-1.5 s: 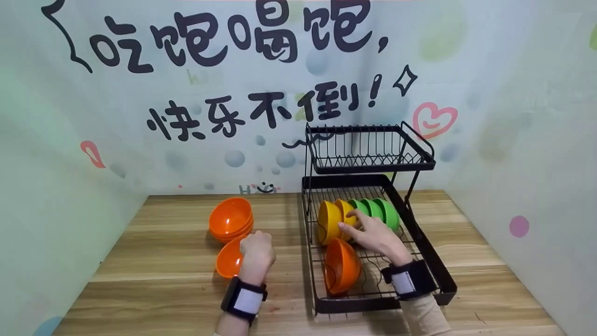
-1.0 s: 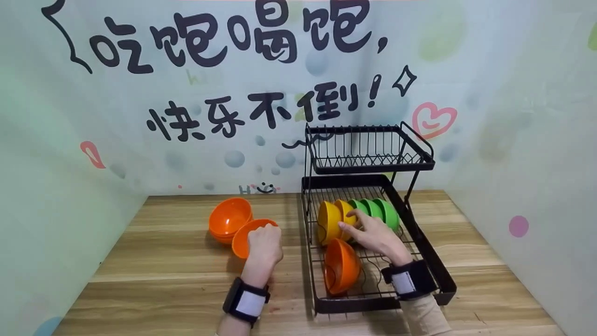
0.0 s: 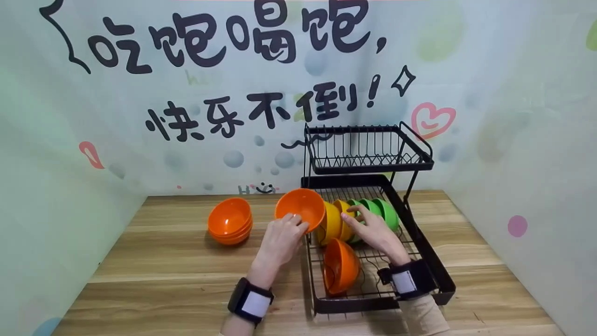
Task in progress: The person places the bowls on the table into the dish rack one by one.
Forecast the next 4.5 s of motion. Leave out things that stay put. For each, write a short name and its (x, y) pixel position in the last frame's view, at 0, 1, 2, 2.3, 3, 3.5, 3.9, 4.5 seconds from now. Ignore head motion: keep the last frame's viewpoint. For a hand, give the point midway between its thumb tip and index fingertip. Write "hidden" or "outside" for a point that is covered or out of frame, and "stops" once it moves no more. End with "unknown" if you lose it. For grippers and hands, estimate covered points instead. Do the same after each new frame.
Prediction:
orange plastic bowl: (300, 209) (328, 214) (340, 209) (347, 210) (361, 217) (367, 232) (367, 247) (364, 262)
left hand: (302, 225) (325, 230) (318, 224) (311, 231) (306, 251) stops
right hand: (343, 205) (341, 201) (354, 193) (361, 191) (370, 196) (369, 205) (363, 221) (356, 236)

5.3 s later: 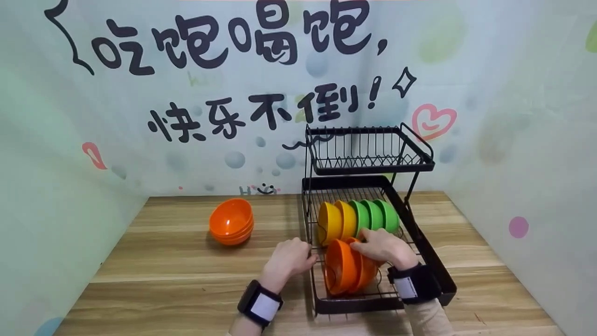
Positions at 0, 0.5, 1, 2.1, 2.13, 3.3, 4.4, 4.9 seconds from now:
orange plastic bowl: (230, 218) (230, 218) (228, 216) (235, 220) (235, 220) (255, 200) (313, 206) (329, 213)
left hand: (308, 252) (291, 221) (255, 209) (246, 220) (246, 220) (258, 209) (304, 220) (322, 228)
right hand: (353, 238) (354, 229) (355, 219) (355, 218) (355, 218) (356, 211) (352, 202) (350, 201)

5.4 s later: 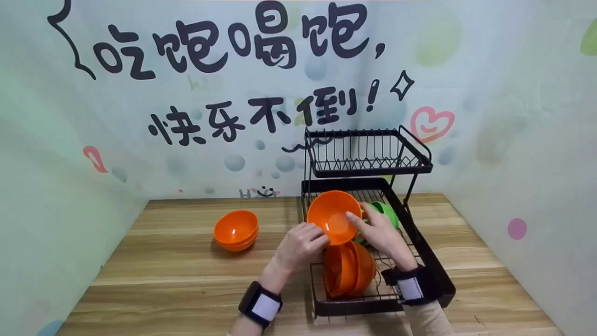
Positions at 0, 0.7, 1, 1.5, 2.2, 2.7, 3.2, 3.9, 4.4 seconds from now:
orange plastic bowl: (334, 217) (341, 219) (349, 220) (358, 222) (373, 229) (376, 245) (376, 259) stops
left hand: (328, 234) (330, 231) (320, 237) (308, 245) stops
right hand: (346, 202) (351, 200) (356, 200) (364, 200) (373, 206) (370, 220) (363, 233) stops

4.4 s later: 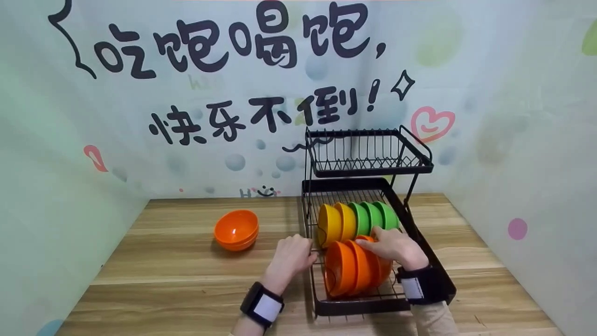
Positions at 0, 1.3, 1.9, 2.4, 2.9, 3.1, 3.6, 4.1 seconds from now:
left hand: (308, 246) (308, 246) (295, 226) (257, 219) (251, 227) (250, 227) (249, 225) (251, 219)
right hand: (364, 236) (367, 229) (367, 223) stops

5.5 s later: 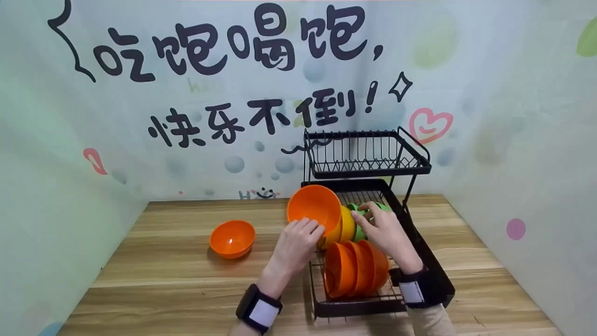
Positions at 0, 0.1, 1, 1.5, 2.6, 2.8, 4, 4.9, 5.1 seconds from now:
orange plastic bowl: (313, 210) (319, 212) (337, 220) (349, 222) (388, 220) (390, 225) (393, 258) (391, 263) (391, 264)
left hand: (318, 226) (322, 228) (341, 238) (338, 240) (309, 256) stops
right hand: (352, 205) (350, 204) (347, 202) (358, 197) (391, 193) (392, 196) (380, 230) (377, 236) (378, 237)

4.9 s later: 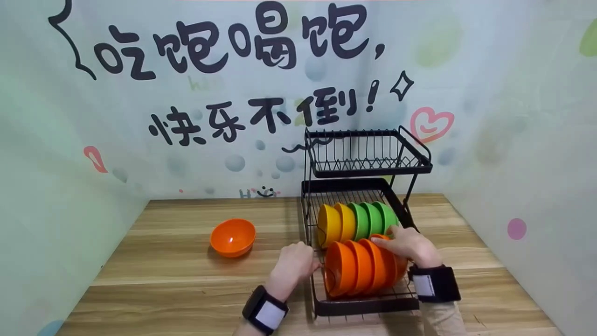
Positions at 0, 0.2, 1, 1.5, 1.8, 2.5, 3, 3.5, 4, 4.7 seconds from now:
orange plastic bowl: (232, 238) (232, 238) (232, 238) (232, 238) (232, 238) (232, 236) (230, 235) (241, 226) (261, 212) (309, 212)
left hand: (310, 257) (310, 256) (309, 252) (280, 231) (258, 227) (247, 237) (243, 235) (249, 230) (267, 222) (305, 227)
right hand: (378, 236) (379, 237) (381, 230) (381, 223) (381, 223) (380, 223) (380, 223) (377, 218) (374, 214) (359, 206)

